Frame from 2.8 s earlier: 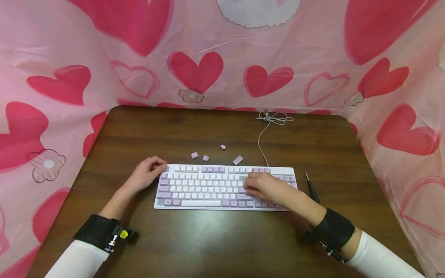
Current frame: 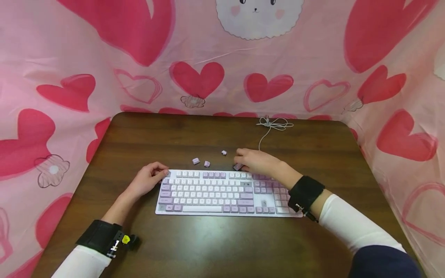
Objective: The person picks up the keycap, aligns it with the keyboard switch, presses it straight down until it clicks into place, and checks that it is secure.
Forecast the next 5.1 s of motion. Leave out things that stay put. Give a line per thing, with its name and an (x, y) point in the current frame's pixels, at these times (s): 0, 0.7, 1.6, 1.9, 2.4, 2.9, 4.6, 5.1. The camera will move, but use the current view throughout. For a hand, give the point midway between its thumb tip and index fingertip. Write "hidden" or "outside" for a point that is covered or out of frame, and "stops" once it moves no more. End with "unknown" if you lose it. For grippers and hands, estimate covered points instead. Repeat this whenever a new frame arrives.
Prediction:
wide lilac Backspace keycap: (238, 166) (238, 164) (241, 166) (244, 175) (245, 182) stops
right hand: (237, 170) (238, 165) (241, 169) (246, 177) (246, 183) (245, 184) (243, 170) (235, 153)

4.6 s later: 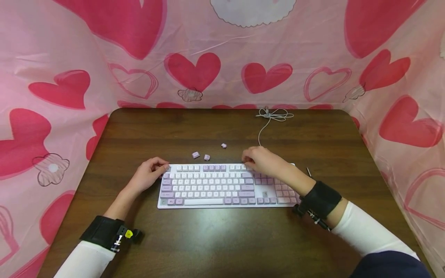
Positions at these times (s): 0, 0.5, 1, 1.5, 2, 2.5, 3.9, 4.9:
small square lilac keycap: (224, 145) (224, 145) (224, 145) (225, 145) (238, 157) (256, 168) (265, 192) (265, 192)
right hand: (243, 164) (235, 147) (222, 147) (224, 147) (237, 159) (256, 170) (268, 195) (266, 196)

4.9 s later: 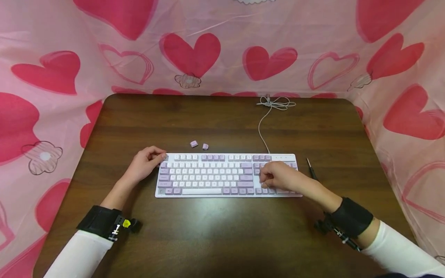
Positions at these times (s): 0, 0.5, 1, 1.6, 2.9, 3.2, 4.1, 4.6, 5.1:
lilac Ctrl keycap: (194, 144) (194, 144) (194, 144) (194, 144) (174, 146) (165, 157) (161, 191) stops
left hand: (163, 156) (163, 156) (162, 156) (165, 152) (175, 149) (167, 159) (162, 197) stops
right hand: (264, 187) (264, 186) (242, 167) (228, 158) (297, 158) stops

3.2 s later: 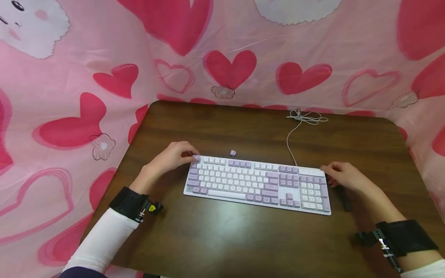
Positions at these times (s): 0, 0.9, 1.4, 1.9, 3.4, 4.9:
lilac Ctrl keycap: (196, 158) (190, 187) stops
small square lilac keycap: (233, 152) (233, 152) (233, 152) (233, 152) (231, 153) (196, 158)
left hand: (197, 160) (190, 192) (190, 195) (191, 194) (232, 155) (196, 158)

